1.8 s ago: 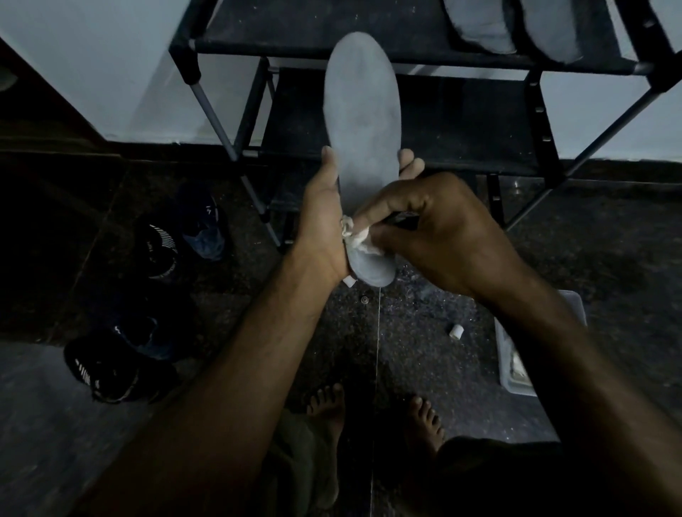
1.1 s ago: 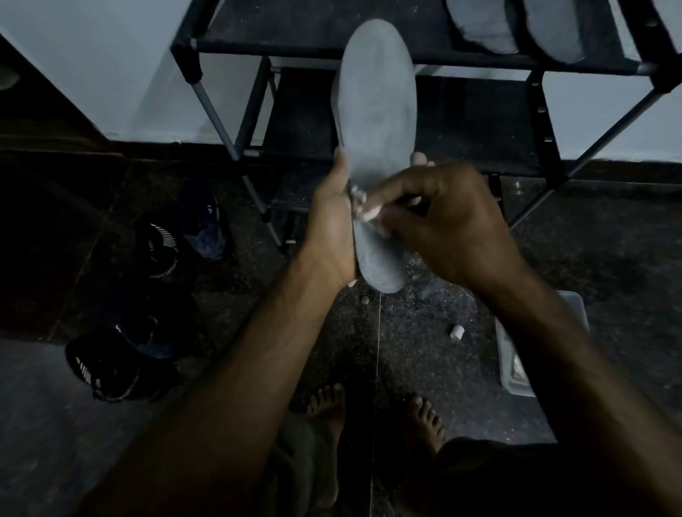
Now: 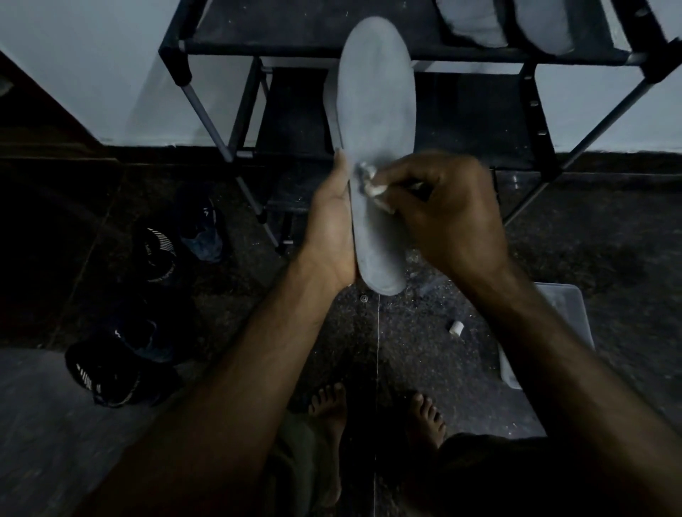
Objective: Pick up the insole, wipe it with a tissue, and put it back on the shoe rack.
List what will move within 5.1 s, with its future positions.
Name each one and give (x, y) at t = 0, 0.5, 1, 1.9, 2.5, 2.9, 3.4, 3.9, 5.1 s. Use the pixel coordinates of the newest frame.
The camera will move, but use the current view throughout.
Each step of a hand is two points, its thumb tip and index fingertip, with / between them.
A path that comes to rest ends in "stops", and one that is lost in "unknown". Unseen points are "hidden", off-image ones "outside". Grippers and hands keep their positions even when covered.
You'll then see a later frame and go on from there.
gray shoe insole: (377, 151) (372, 153) (359, 145) (356, 130) (362, 129) (360, 128) (358, 130) (369, 132) (382, 144)
crumpled white tissue: (373, 185) (378, 193) (398, 174) (366, 199) (389, 183) (390, 182) (380, 182) (400, 171) (374, 181)
left hand: (346, 156)/(398, 169) (338, 153)/(398, 162) (325, 146)/(384, 152) (326, 144)/(402, 150) (336, 145)/(404, 150) (334, 150)/(404, 154) (332, 156)/(396, 155) (372, 160)/(409, 174) (360, 169)/(411, 179)
right hand: (378, 186)/(373, 178) (384, 193)/(379, 178) (404, 182)/(403, 165) (371, 195)/(366, 186) (392, 182)/(387, 171) (392, 180)/(390, 171) (385, 182)/(385, 175) (403, 168)/(412, 153) (385, 184)/(388, 180)

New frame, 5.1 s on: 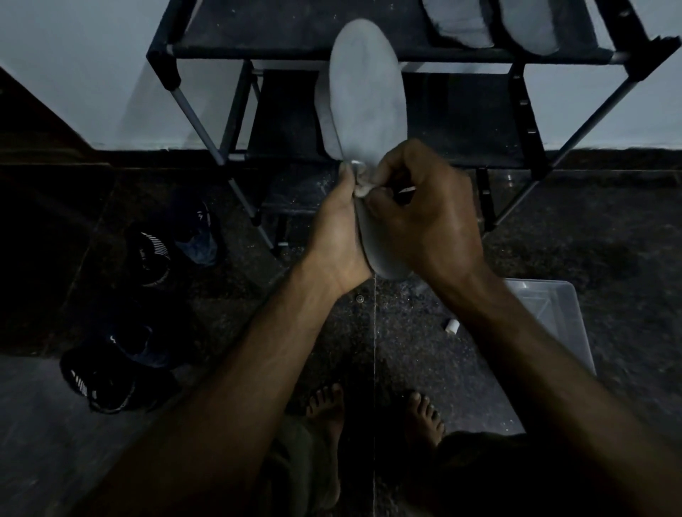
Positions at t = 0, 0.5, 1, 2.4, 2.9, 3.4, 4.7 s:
gray shoe insole: (371, 145) (377, 149) (362, 148) hidden (335, 131) (327, 133) (346, 133)
crumpled white tissue: (363, 182) (378, 177) (365, 203) (351, 224) (365, 210) (357, 235) (348, 205)
right hand: (374, 185)/(377, 181) (386, 174)/(394, 179) (370, 205)/(381, 201) (364, 226)/(371, 229) (371, 212)/(381, 220) (368, 236)/(381, 239) (359, 210)/(374, 220)

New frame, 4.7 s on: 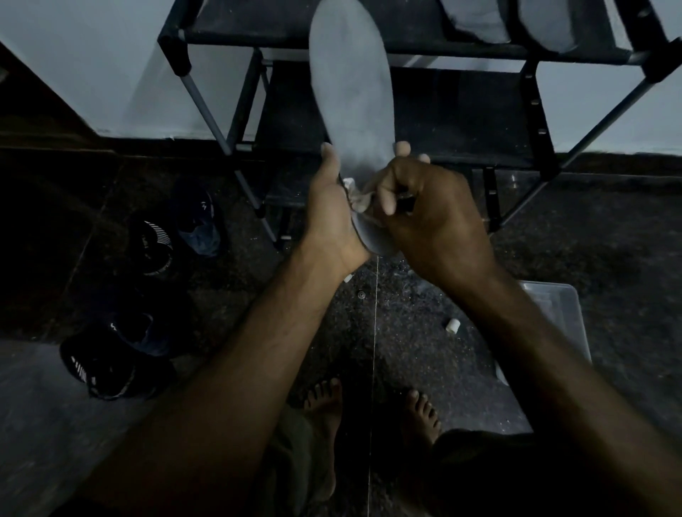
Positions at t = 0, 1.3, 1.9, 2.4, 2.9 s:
gray shoe insole: (358, 125) (374, 128) (387, 127) (352, 121) (337, 146)
crumpled white tissue: (358, 197) (373, 175) (396, 153) (397, 195) (388, 213)
left hand: (331, 139)/(410, 148) (353, 154)/(405, 173) (362, 154)/(411, 170) (335, 138)/(394, 138) (304, 132)/(375, 131)
right hand: (369, 203)/(384, 213) (390, 184)/(396, 197) (407, 161)/(415, 175) (408, 204)/(426, 193) (400, 220)/(416, 210)

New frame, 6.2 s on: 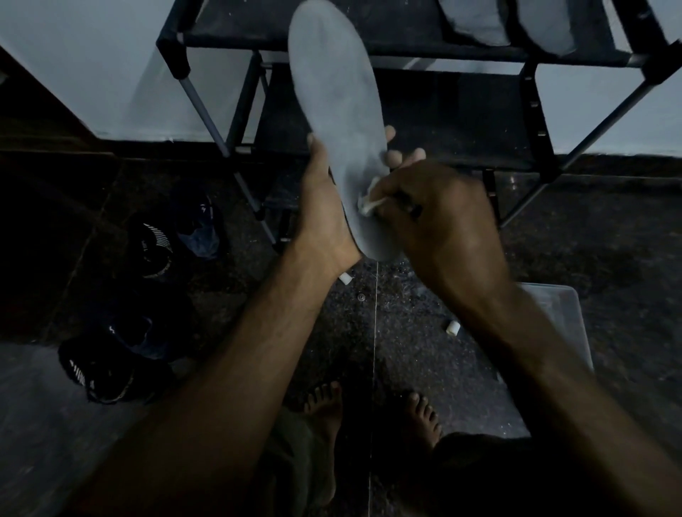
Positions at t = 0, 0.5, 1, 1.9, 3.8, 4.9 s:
gray shoe insole: hidden hidden (339, 139) (309, 135) (331, 138) hidden
crumpled white tissue: (370, 201) (348, 226) (374, 205) (376, 202) (383, 175) (384, 201)
right hand: (378, 194)/(368, 197) (361, 215)/(349, 214) (379, 202)/(372, 201) (377, 209)/(394, 188) (398, 175)/(406, 179) (391, 204)/(412, 202)

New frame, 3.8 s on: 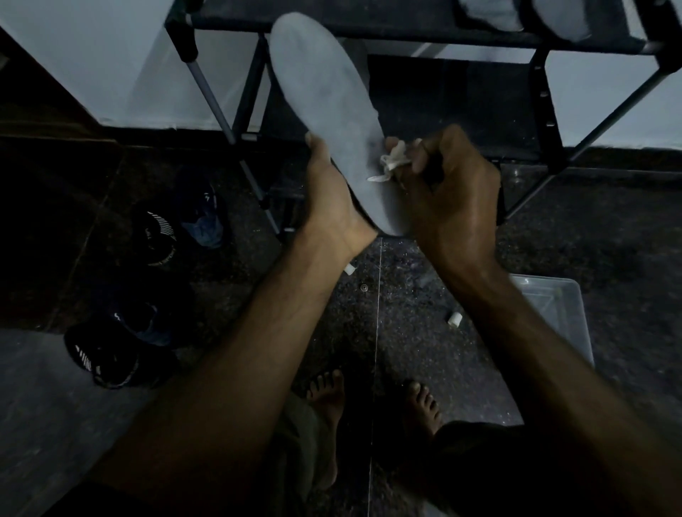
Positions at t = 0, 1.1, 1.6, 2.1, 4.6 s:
gray shoe insole: (341, 124) hidden (406, 125) (409, 119) (385, 112)
crumpled white tissue: (393, 161) (394, 188) (424, 172) (375, 208) (366, 213)
right hand: (408, 161)/(416, 164) (400, 190)/(422, 188) (422, 171)/(434, 155) (385, 204)/(375, 189) (376, 209)/(365, 199)

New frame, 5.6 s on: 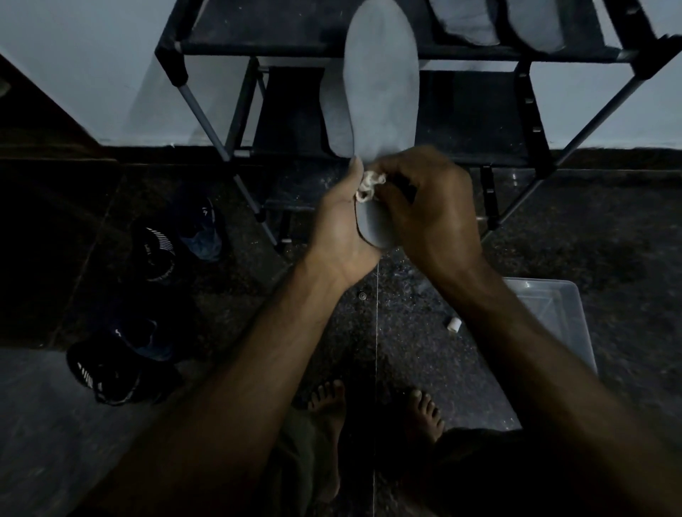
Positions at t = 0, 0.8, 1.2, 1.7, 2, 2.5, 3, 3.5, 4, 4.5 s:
gray shoe insole: (383, 122) (385, 121) (371, 123) (379, 137) (385, 74) outside outside outside outside outside
crumpled white tissue: (369, 185) (398, 159) (437, 160) (411, 180) (422, 127) outside outside (409, 10) (411, 9) outside
left hand: (355, 168)/(402, 167) (363, 169)/(402, 167) (348, 159)/(377, 155) (360, 165)/(379, 171) (356, 105)/(378, 103) outside outside (371, 2)/(368, 9) outside/(365, 11) outside
right hand: (385, 179)/(372, 170) (408, 157)/(406, 145) (432, 171)/(430, 155) (409, 177)/(400, 170) (417, 124)/(412, 121) outside outside (403, 10)/(410, 11) (403, 9)/(411, 12) outside

